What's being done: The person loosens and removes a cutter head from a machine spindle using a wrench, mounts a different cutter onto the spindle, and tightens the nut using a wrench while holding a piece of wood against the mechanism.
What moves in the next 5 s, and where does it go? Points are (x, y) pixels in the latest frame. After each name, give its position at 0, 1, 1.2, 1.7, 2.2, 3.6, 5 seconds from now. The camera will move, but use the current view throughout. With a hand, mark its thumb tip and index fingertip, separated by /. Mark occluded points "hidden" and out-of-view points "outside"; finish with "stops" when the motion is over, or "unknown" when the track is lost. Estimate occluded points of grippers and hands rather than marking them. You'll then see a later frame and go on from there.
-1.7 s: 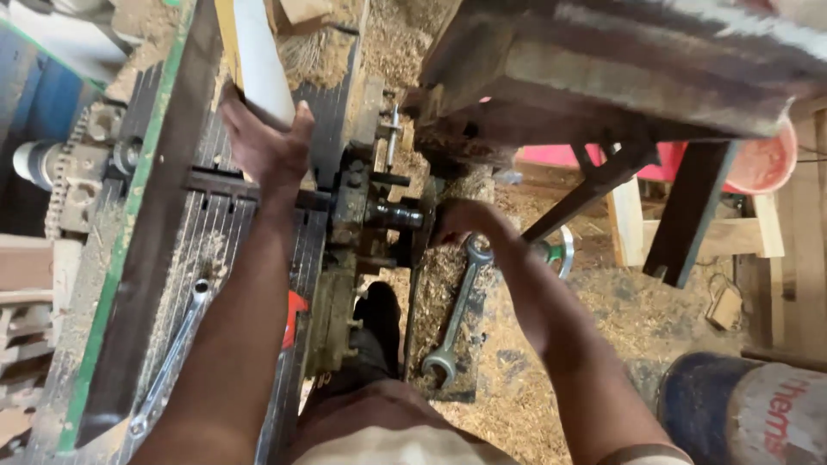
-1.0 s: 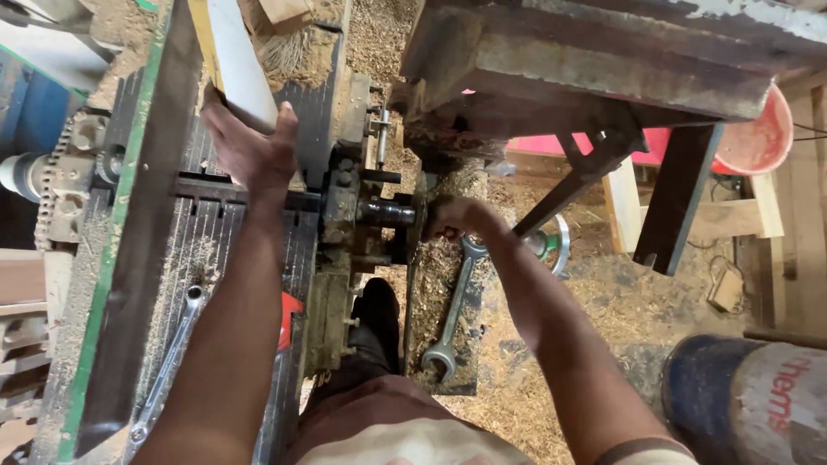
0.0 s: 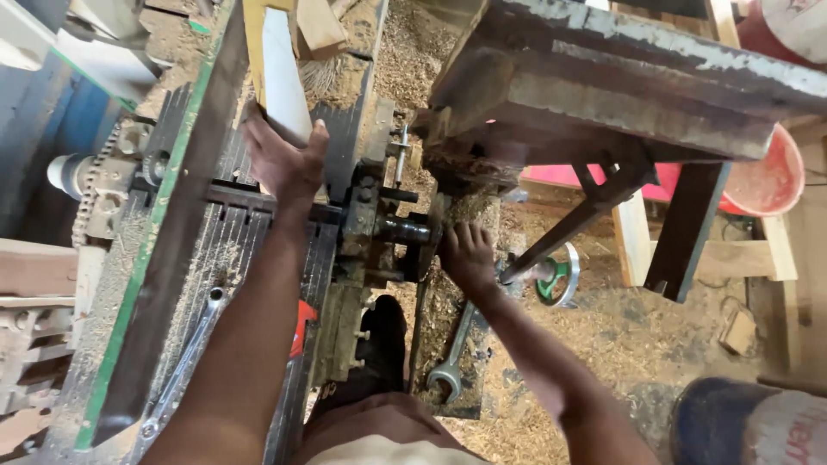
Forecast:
left hand: (317, 131)/(245, 100) (328, 127)/(262, 94) (328, 126)/(260, 96) (329, 129)/(264, 97) (319, 129)/(248, 99) (312, 129)/(240, 96) (318, 123)/(247, 93)
right hand: (442, 237)/(446, 218) (443, 235)/(452, 221) (457, 228)/(459, 213) (450, 244)/(457, 226) (443, 235)/(451, 238) (443, 231)/(444, 226) (439, 245)/(442, 243)

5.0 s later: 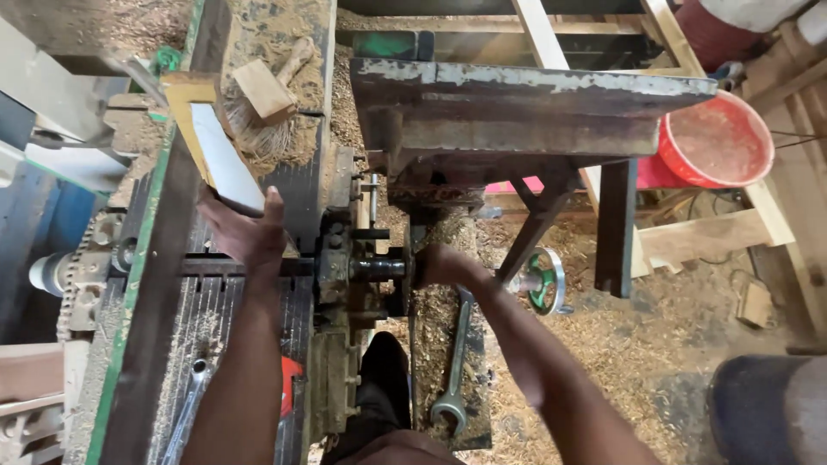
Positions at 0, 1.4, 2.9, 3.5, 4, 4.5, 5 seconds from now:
large double open-ended steel wrench: (459, 351) (459, 351) (467, 363) (461, 366) (480, 408) (520, 455) outside
wooden plank with a white face: (222, 160) (217, 162) (220, 181) (214, 176) (219, 175) (235, 195) (224, 188)
left hand: (274, 195)/(204, 182) (271, 202)/(207, 186) (243, 197)/(181, 183) (242, 197)/(172, 181) (252, 200)/(184, 186) (259, 197)/(230, 199) (252, 196)/(256, 205)
right hand: (415, 284)/(419, 281) (427, 273)/(418, 247) (464, 391)/(470, 363) (453, 393)/(460, 357) (474, 431)/(471, 416) (522, 456)/(510, 446) outside

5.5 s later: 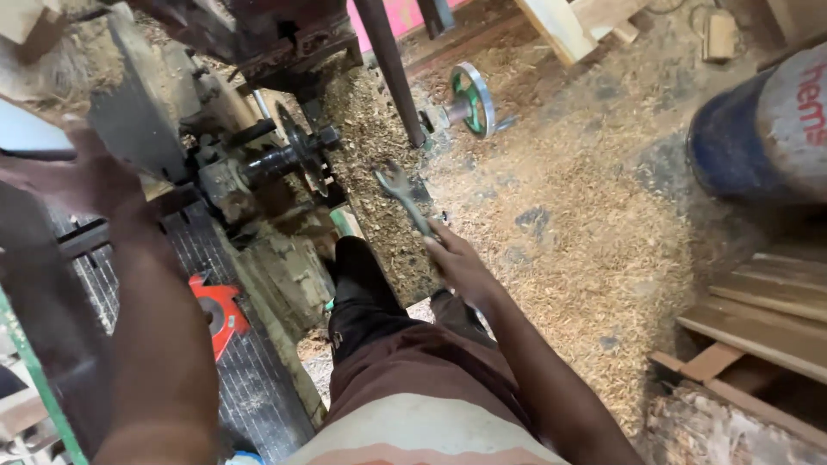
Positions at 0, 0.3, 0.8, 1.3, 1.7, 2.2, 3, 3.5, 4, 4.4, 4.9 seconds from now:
large double open-ended steel wrench: (433, 238) (375, 211) (372, 204) (338, 125) (325, 82) (407, 181) (347, 101) (359, 77) (371, 209) (337, 87) (376, 138)
steel hex nut: (329, 136) (329, 136) (321, 128) (307, 141) (297, 150) (316, 126) (317, 141) (317, 137) (322, 140) (320, 143) (318, 136)
wooden plank with a white face: (28, 132) (1, 133) outside (37, 135) (45, 133) outside (44, 131) (41, 126) (50, 133) (55, 131) (48, 127)
left hand: (75, 140)/outside (50, 143)/outside (81, 128)/outside (95, 135)/(17, 171) (102, 139)/(9, 149) (86, 124)/(15, 166) (105, 137)/(30, 172) (107, 138)/(24, 157) (105, 137)/(31, 153) (110, 137)/(15, 148) (114, 145)/(20, 147)
right hand: (424, 241)/(418, 227) (369, 203)/(360, 200) (365, 199)/(357, 192) (338, 105)/(311, 118) (304, 115)/(308, 114) (378, 161)/(375, 159) (325, 108)/(337, 130) (343, 97)/(354, 96) (351, 190)/(347, 184) (319, 102)/(333, 117) (341, 134)/(346, 135)

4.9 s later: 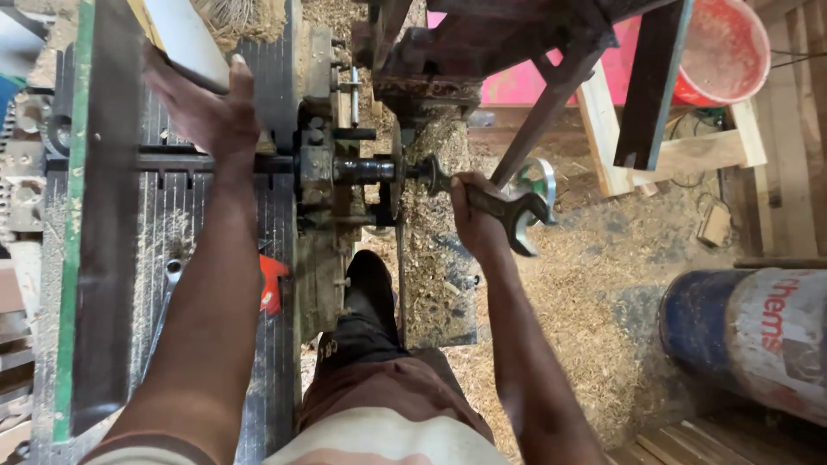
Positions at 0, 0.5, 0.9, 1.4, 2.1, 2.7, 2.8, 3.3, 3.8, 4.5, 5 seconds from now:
large double open-ended steel wrench: (482, 200) (475, 239) (436, 257) (436, 255) (462, 121) (464, 247) (455, 253) (437, 263) (434, 257) (426, 253) (465, 121)
wooden plank with a white face: (182, 39) (181, 39) (162, 20) outside (146, 7) (177, 46) (177, 47) (176, 40) (185, 51) (186, 50) (193, 51)
left hand: (230, 83)/(145, 44) (231, 80)/(146, 45) (227, 67)/(138, 35) (220, 69)/(130, 29) (219, 66)/(122, 38) (226, 76)/(137, 45) (226, 78)/(142, 44) (226, 78)/(140, 46) (229, 76)/(137, 43) (225, 82)/(143, 46) (230, 80)/(146, 46)
right hand: (454, 181)/(453, 183) (460, 206)/(457, 206) (428, 237)/(428, 230) (425, 238)/(428, 229) (439, 126)/(437, 152) (451, 219)/(446, 217) (446, 231)/(443, 224) (429, 244)/(430, 234) (422, 229)/(422, 223) (416, 230)/(415, 223) (446, 122)/(448, 133)

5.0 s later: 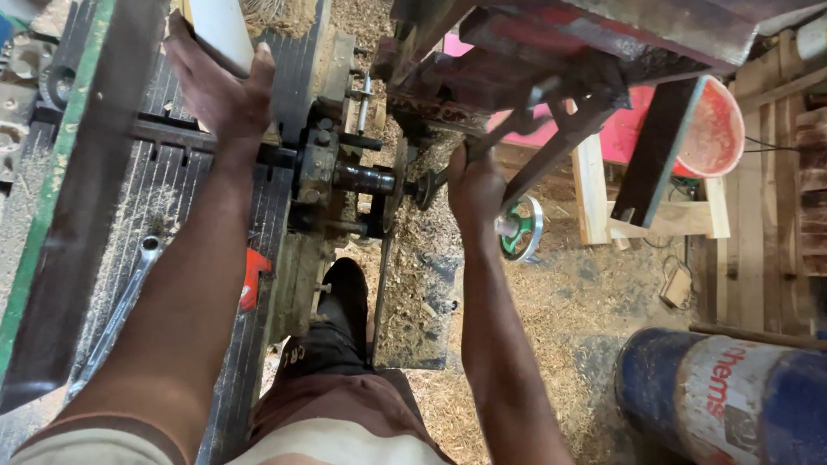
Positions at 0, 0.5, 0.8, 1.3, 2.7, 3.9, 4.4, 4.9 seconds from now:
large double open-ended steel wrench: (481, 146) (451, 250) (441, 260) (424, 257) stops
wooden plank with a white face: (220, 31) (216, 29) (214, 28) (210, 12) outside outside outside outside
left hand: (252, 66)/(173, 17) (253, 71)/(174, 17) (249, 69)/(169, 16) (252, 57)/(165, 6) (247, 53)/(156, 7) (245, 42)/outside (246, 45)/outside (241, 47)/(160, 2)
right hand: (461, 144)/(460, 153) (449, 243)/(452, 249) (444, 209)/(450, 191) (405, 211)/(411, 211) (401, 192)/(406, 174) (423, 187)/(422, 170) (423, 191)/(447, 160) (428, 197)/(442, 165)

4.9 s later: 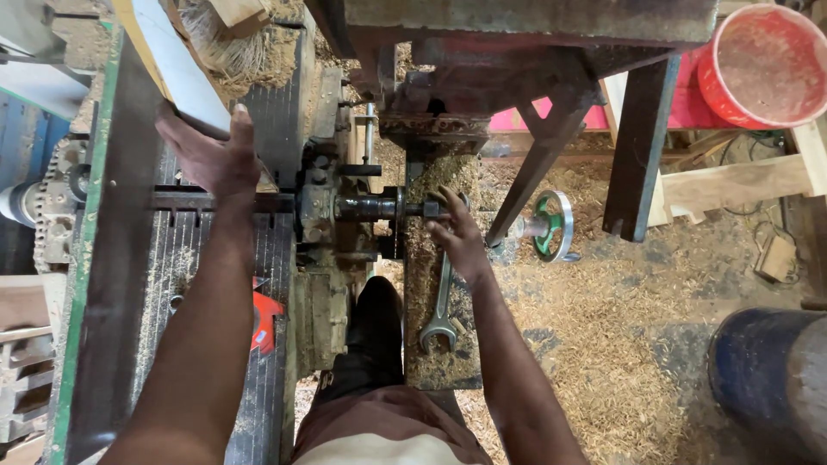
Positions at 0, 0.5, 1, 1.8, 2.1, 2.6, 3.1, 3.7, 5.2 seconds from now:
right hand: (433, 223)/(444, 189) (446, 210)/(440, 207) (441, 225)/(450, 194) (456, 193)/(442, 201) (451, 195)/(440, 203) (437, 207)/(432, 188) (450, 191)/(436, 196) (443, 193)/(433, 189) (435, 196)/(429, 178)

